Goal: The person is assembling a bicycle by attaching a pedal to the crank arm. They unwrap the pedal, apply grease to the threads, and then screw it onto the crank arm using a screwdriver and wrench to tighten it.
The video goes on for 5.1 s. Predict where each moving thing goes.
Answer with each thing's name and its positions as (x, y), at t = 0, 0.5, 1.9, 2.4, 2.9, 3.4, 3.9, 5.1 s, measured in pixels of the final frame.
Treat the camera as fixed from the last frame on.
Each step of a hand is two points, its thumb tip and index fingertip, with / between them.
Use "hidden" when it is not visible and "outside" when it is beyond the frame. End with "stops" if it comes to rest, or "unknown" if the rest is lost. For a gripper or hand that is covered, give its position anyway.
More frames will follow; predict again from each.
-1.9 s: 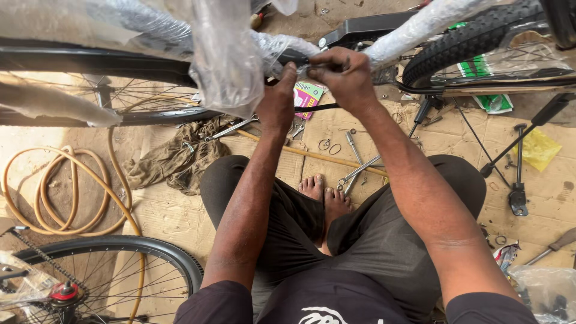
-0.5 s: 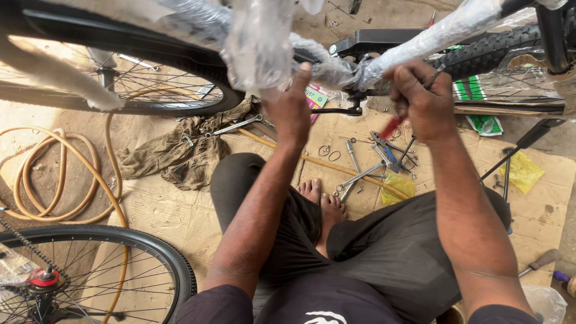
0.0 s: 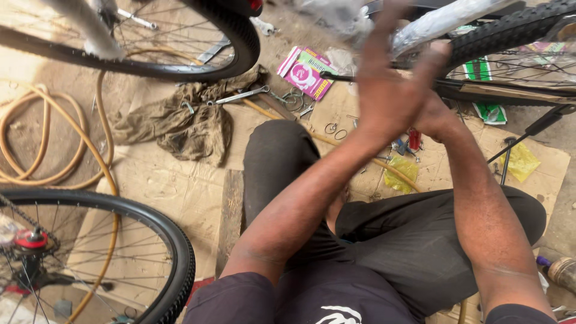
red-handled screwdriver: (415, 137) hidden (465, 196) (454, 161) (448, 140) (562, 137) hidden (521, 269)
left hand: (440, 46)/(401, 16) (517, 73)/(495, 50) (450, 65)/(427, 63) (472, 73)/(458, 60) (492, 118)/(494, 96) (570, 147)/(559, 136) outside (545, 280)/(522, 272)
right hand: (390, 109)/(387, 96) (456, 99)/(448, 89) (514, 175)/(493, 158) (413, 99)/(408, 99) (494, 120)/(474, 114) outside unknown

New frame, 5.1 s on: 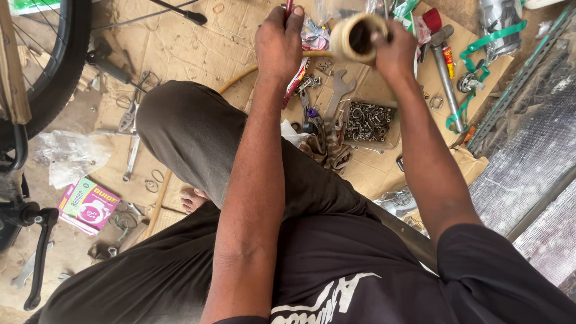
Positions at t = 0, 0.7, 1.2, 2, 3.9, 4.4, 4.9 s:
red-handled screwdriver: (288, 27) (259, 27) (243, 32) hidden (299, 73) (297, 75) (294, 77)
red printed Ranger packet: (304, 59) (304, 59) (275, 39) (204, 34) stops
small yellow and red tube: (448, 61) (448, 61) (448, 61) (448, 61) hidden (463, 72) hidden
left hand: (299, 3)/(295, 22) outside/(272, 9) outside/(248, 3) outside/(298, 27) (330, 71)/(316, 67) (325, 71)/(312, 67) (325, 72)/(310, 67)
right hand: (369, 29)/(376, 16) (294, 75)/(295, 77) (278, 16)/(277, 21) (345, 69)/(344, 60) unknown

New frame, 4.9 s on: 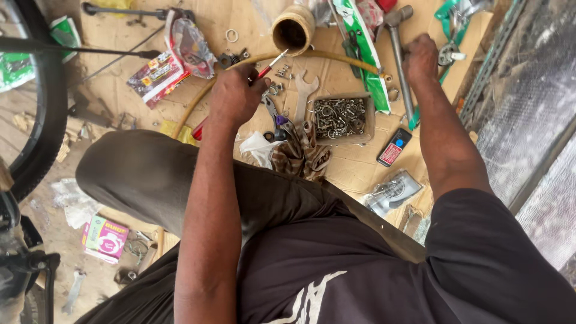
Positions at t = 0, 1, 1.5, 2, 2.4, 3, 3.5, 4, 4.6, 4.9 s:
red-handled screwdriver: (241, 90) (242, 93) (243, 92) (240, 94) (242, 92) (138, 91) hidden hidden (113, 276) (113, 276)
grey water bottle with black cap: hidden hidden hidden hidden hidden outside outside (26, 186) (31, 173) outside
black bottle cage: hidden hidden hidden hidden hidden hidden hidden (64, 175) (48, 153) outside
clear plastic bag: hidden hidden hidden hidden hidden outside outside (19, 186) (24, 168) outside
green plastic strap: (452, 27) (452, 27) (452, 27) (452, 27) (452, 27) (464, 4) (163, 9) (94, 146) (163, 147) outside
left hand: (269, 79)/(256, 76) (267, 82)/(254, 79) (267, 81)/(254, 79) (264, 84)/(251, 82) (265, 83)/(254, 80) (127, 39)/(149, 52) (107, 157)/(119, 162) (84, 200)/(100, 175) (44, 227)/outside (12, 287)/outside
right hand: (403, 44)/(396, 37) (407, 58)/(400, 52) (427, 49)/(435, 32) (408, 46)/(407, 38) (469, 11)/(464, 16) outside (228, 24)/(232, 45) (116, 178)/(129, 180) (141, 133)/(143, 135) outside

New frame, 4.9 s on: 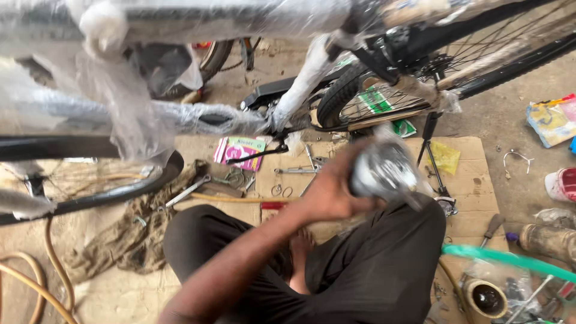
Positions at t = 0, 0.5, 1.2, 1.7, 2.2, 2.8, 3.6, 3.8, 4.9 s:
grey water bottle with black cap: (383, 171) (280, 161) (313, 159) (337, 187) (334, 197) (318, 199) (368, 159) (363, 161) (350, 171)
black bottle cage: (387, 176) (297, 184) (316, 179) (330, 202) (325, 208) (306, 211) (354, 163) (349, 165) (339, 177)
clear plastic bag: (387, 169) (308, 171) (322, 172) (336, 187) (328, 197) (318, 200) (369, 158) (360, 160) (320, 159)
green plastic strap: (508, 259) (422, 277) stops
left hand: (378, 203)/(372, 140) (315, 153)/(312, 138) (339, 179)/(316, 145) (333, 189)/(339, 178) (324, 190)/(335, 192) (325, 191)/(335, 187) (320, 170)/(315, 156) (316, 169)/(312, 162) (340, 201)/(327, 163)
right hand: (525, 256)/(516, 259) (472, 237)/(481, 249) (344, 161)/(349, 161) (404, 147)/(400, 153) (361, 167)/(359, 163) (356, 177)/(351, 177) (406, 158)/(401, 157) (401, 163)/(397, 161) (378, 155)/(372, 160)

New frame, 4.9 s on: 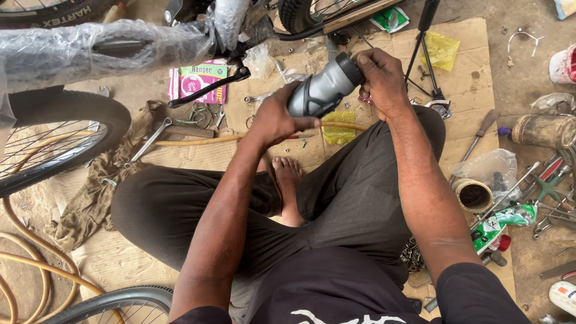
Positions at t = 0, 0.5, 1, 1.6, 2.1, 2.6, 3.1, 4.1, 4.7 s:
grey water bottle with black cap: (326, 88) (371, 61) (378, 83) (350, 68) (350, 68) (350, 68) (350, 68) (342, 85) (380, 44)
black bottle cage: (311, 99) (289, 118) (282, 116) (248, 119) stops
clear plastic bag: (284, 81) (284, 81) (284, 81) (287, 65) (270, 65) (282, 81) (259, 90) (264, 86) (300, 105)
left hand: (320, 124)/(300, 78) (285, 137)/(273, 110) (291, 139)/(285, 130) (303, 130)/(295, 121) (283, 82)/(288, 54) (290, 62)/(281, 71) (260, 56)/(257, 56) (283, 63)/(283, 67) (296, 77)/(296, 83)
right hand: (362, 57)/(355, 64) (426, 40)/(417, 46) (394, 52)/(411, 51) (317, 74)/(330, 67) (304, 98)/(302, 98) (304, 104)/(299, 75) (315, 93)/(305, 74) (327, 71)/(356, 66) (412, 37)/(396, 19)

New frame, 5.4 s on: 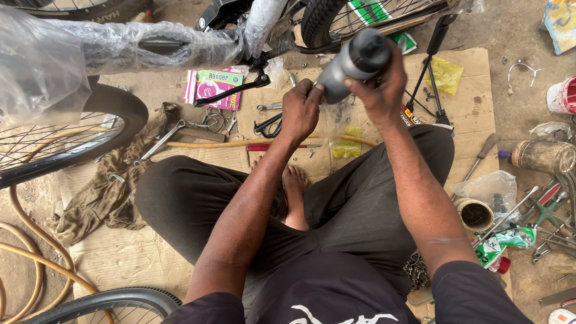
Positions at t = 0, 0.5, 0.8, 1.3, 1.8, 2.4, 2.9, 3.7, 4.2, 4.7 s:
grey water bottle with black cap: (353, 67) (328, 85) (322, 99) (313, 123) (331, 122) (333, 123) (354, 106) hidden hidden hidden
black bottle cage: (268, 126) (268, 126) (268, 126) (268, 126) (268, 126) (268, 126) (268, 126) (268, 126) (268, 126) (278, 109)
clear plastic bag: (335, 121) (321, 102) (334, 91) (314, 106) (327, 105) (333, 112) (333, 97) hidden hidden hidden
left hand: (318, 85)/(316, 99) (307, 72)/(303, 86) (318, 76)/(309, 89) (293, 71)/(297, 65) (311, 78)/(313, 73) (315, 81)/(311, 79) (297, 94)/(293, 92) (279, 132)/(278, 127) (279, 134)/(271, 121) (279, 127)/(279, 125)
right hand: (347, 81)/(373, 40) (335, 100)/(343, 74) (356, 87)/(355, 62) (329, 93)/(330, 94) (342, 81)/(340, 62) (355, 79)/(355, 72) (350, 97)/(348, 86) (330, 116)/(325, 115) (331, 85)/(326, 82) (322, 99)/(317, 92)

